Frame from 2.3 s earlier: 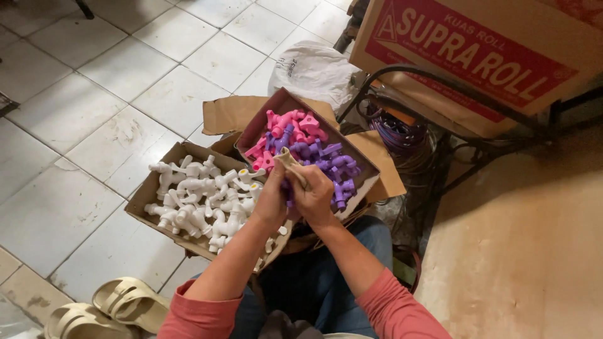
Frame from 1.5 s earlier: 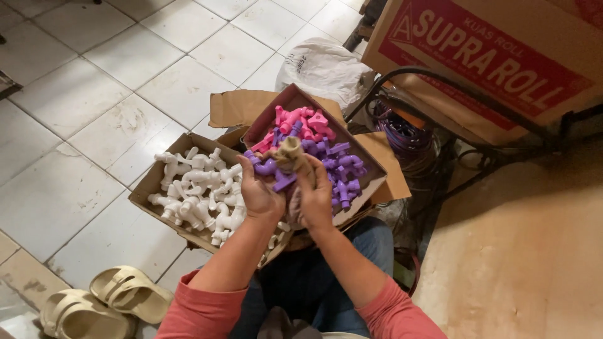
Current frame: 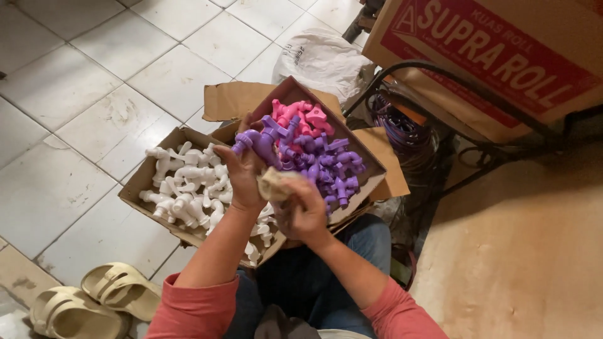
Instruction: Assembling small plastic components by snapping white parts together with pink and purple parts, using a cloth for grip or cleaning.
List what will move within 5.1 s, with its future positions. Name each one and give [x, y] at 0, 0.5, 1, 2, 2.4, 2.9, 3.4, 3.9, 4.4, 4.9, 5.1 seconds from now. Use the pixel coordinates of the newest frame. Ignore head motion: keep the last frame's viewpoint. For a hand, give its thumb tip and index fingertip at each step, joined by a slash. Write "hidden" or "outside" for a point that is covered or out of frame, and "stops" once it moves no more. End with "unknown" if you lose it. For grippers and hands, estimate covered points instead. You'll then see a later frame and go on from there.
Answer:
beige and pink cloth: [278, 188] [288, 203] [374, 289] [345, 230] [349, 232] [346, 206] [302, 126] [303, 200] [307, 183] [305, 217] [331, 196]
purple plastic faucet: [261, 142] [264, 151] [322, 183] hidden hidden hidden hidden hidden hidden hidden hidden
purple plastic faucet: hidden hidden hidden hidden hidden [324, 160] [287, 162] [300, 162] [317, 162] [303, 166] [294, 160]
left hand: [213, 146]/[253, 144] [255, 133]/[272, 129] [338, 184]/[326, 183] [287, 164]/[287, 161] [299, 172]/[297, 169] [311, 157]/[315, 167] [280, 152]/[293, 146] [264, 144]/[275, 144] [284, 151]/[290, 156] [267, 150]/[288, 164] [270, 144]/[285, 170]
right hand: [291, 194]/[285, 182] [296, 219]/[282, 210] [387, 273]/[365, 268] [309, 201]/[296, 184] [309, 199]/[304, 185] [339, 181]/[346, 168] [294, 151]/[295, 126] [308, 153]/[286, 135] [296, 152]/[326, 148] [291, 195]/[299, 177] [338, 166]/[343, 155]

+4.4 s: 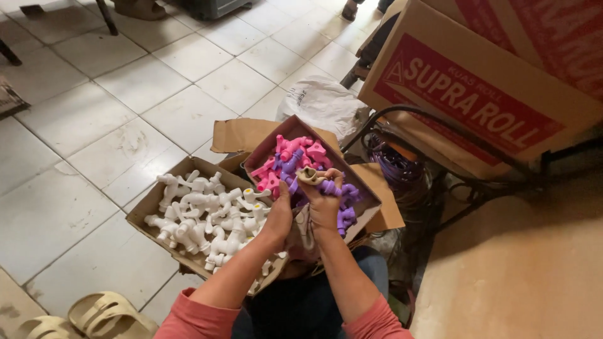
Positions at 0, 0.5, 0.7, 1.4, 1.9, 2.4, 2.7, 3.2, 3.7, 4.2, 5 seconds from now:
beige and pink cloth: [306, 207] [303, 241] [328, 221] [296, 221] [297, 188] [318, 219] [297, 222] [282, 184] [337, 285] [364, 260] [334, 216]
purple plastic faucet: [316, 188] [302, 192] [294, 187] [279, 185] [291, 200] [304, 193] [296, 199] [254, 178] [291, 197] hidden hidden
left hand: [286, 177]/[291, 183] [270, 176]/[289, 191] [273, 172]/[285, 197] [264, 176]/[280, 181] [286, 174]/[293, 200] [291, 173]/[297, 201] [277, 170]/[290, 185] [273, 199]/[267, 187] [292, 191]/[288, 192] [327, 225]/[310, 207] [293, 187]/[296, 188]
right hand: [296, 178]/[324, 175] [290, 219]/[298, 202] [335, 192]/[340, 182] [291, 199]/[296, 176] [291, 200]/[296, 189] [338, 172]/[327, 184] [307, 177]/[300, 192] [279, 207]/[293, 177] [357, 276]/[348, 269] [357, 218]/[347, 218] [318, 172]/[317, 160]

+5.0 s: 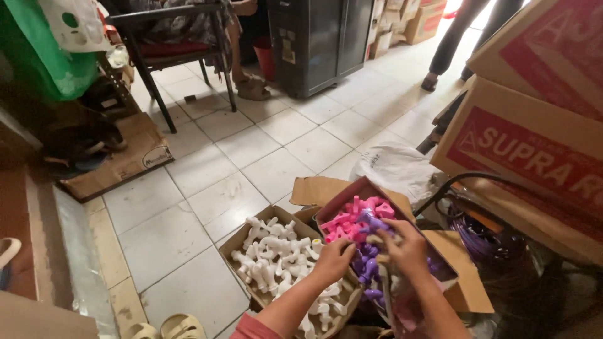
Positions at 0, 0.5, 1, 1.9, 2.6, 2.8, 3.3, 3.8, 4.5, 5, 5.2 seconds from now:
beige and pink cloth: [396, 282] [391, 308] [358, 282] [342, 260] [370, 274] [369, 292] [383, 270] [373, 241] [386, 239] [367, 226] [360, 247]
purple plastic faucet: hidden [373, 257] [349, 241] hidden [344, 246] [359, 257] [365, 254] [366, 244] [352, 244] [347, 238] [344, 238]
left hand: [355, 246]/[359, 247] [361, 243]/[376, 252] [356, 249]/[366, 243] [322, 223]/[351, 231] [328, 221]/[352, 231] [352, 234]/[357, 218] [352, 236]/[351, 217] [367, 247]/[352, 218] [349, 228]/[344, 224] [337, 224]/[341, 219] [320, 222]/[344, 220]
right hand: [381, 234]/[381, 222] [389, 274]/[390, 268] [366, 243]/[364, 225] [360, 269]/[351, 247] [382, 257]/[377, 240] [376, 245]/[362, 245] [419, 227]/[409, 227] [373, 231]/[396, 230] [390, 232]/[390, 221] [381, 235]/[377, 222] [347, 244]/[344, 227]

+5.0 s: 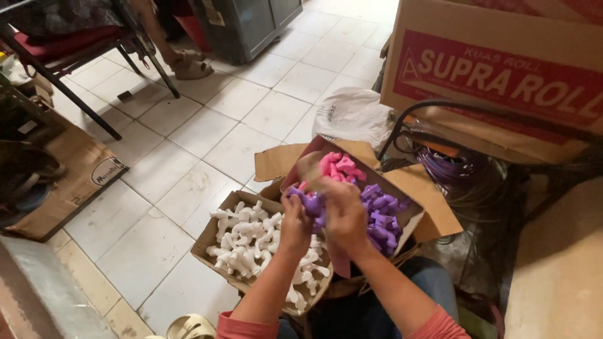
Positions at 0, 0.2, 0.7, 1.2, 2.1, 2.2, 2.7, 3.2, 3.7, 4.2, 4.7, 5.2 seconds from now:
beige and pink cloth: [320, 188] [317, 211] [313, 214] [314, 208] [314, 240] [314, 241] [348, 225] [326, 220] [310, 216] [341, 236] [335, 269] [377, 242]
purple plastic faucet: [309, 203] [306, 204] [300, 205] [294, 206] [313, 206] [313, 206] [312, 217] [325, 242] [321, 239] [325, 225] [333, 230] hidden
left hand: [295, 193]/[299, 186] [276, 195]/[302, 186] [290, 196]/[306, 190] [268, 198]/[288, 195] [295, 191]/[302, 192] [293, 191]/[302, 194] [285, 192]/[306, 200] [308, 200]/[324, 217] [305, 196]/[321, 209] [309, 192]/[325, 206] [298, 201]/[325, 210] [299, 199]/[292, 198]
right hand: [335, 193]/[329, 181] [304, 211]/[297, 197] [318, 228]/[300, 213] [323, 223]/[318, 207] [313, 222]/[315, 209] [317, 222]/[318, 208] [357, 201]/[353, 194] [325, 208]/[329, 228] [328, 230]/[317, 225] [345, 206]/[345, 211] [329, 256]/[335, 233] [401, 217]/[412, 201]

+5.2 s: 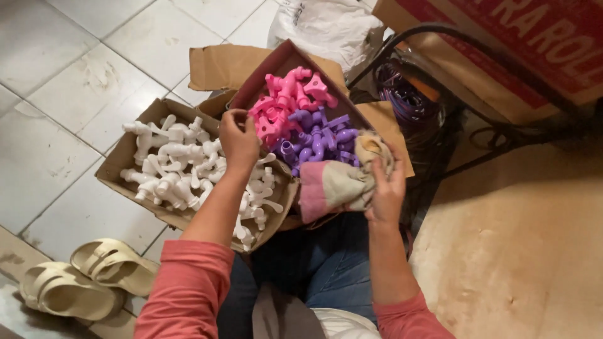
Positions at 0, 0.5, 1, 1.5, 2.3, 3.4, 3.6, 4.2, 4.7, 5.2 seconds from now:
beige and pink cloth: [344, 181] [347, 198] [307, 164] [306, 164] [282, 180] [285, 151] [299, 169] [311, 152] [291, 163] [286, 174]
pink plastic faucet: [267, 129] [270, 118] [284, 143] [272, 135] [252, 130] [261, 143] [253, 136] [263, 146] [285, 179] [258, 140]
left hand: [254, 120]/[246, 118] [278, 132]/[264, 117] [296, 141]/[272, 127] [238, 118]/[268, 102] [209, 118]/[247, 101] [245, 129]/[250, 119] [227, 122]/[241, 107] [216, 124]/[246, 101] [258, 124]/[278, 124] [213, 121]/[281, 124]
right hand: [376, 158]/[389, 143] [379, 173]/[386, 155] [309, 145]/[319, 114] [308, 159]/[307, 138] [267, 195]/[254, 177] [283, 179]/[276, 156] [315, 174]/[314, 152] [315, 155]/[341, 121] [307, 178]/[315, 146] [284, 200]/[268, 180]

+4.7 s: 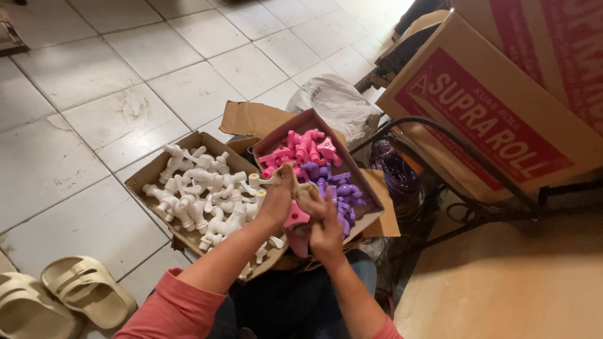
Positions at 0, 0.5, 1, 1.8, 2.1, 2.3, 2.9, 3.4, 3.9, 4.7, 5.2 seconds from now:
beige and pink cloth: [305, 200] [297, 210] [285, 174] [325, 241] [342, 246] [336, 246] [340, 249] [304, 185] [316, 209] [297, 204] [285, 198]
pink plastic faucet: [296, 214] [280, 177] [300, 168] [283, 164] [329, 171] stops
purple plastic faucet: hidden hidden hidden hidden hidden hidden [301, 178] [328, 191] [299, 182] [304, 194] hidden
left hand: [285, 163]/[296, 169] [248, 155]/[298, 169] [251, 143]/[293, 153] [278, 154]/[270, 157] [291, 156]/[288, 149] [281, 173]/[273, 168] [287, 185]/[295, 182] [317, 181]/[313, 169] [300, 168]/[289, 167] [300, 184]/[300, 187] [287, 172]/[296, 178]
right hand: [315, 215]/[328, 188] [290, 233]/[283, 211] [288, 202]/[281, 182] [344, 257]/[337, 248] [362, 256]/[356, 248] [354, 257]/[348, 249] [359, 257]/[354, 249] [314, 195]/[336, 173] [328, 183]/[326, 173] [328, 170]/[314, 185] [297, 182]/[289, 176]

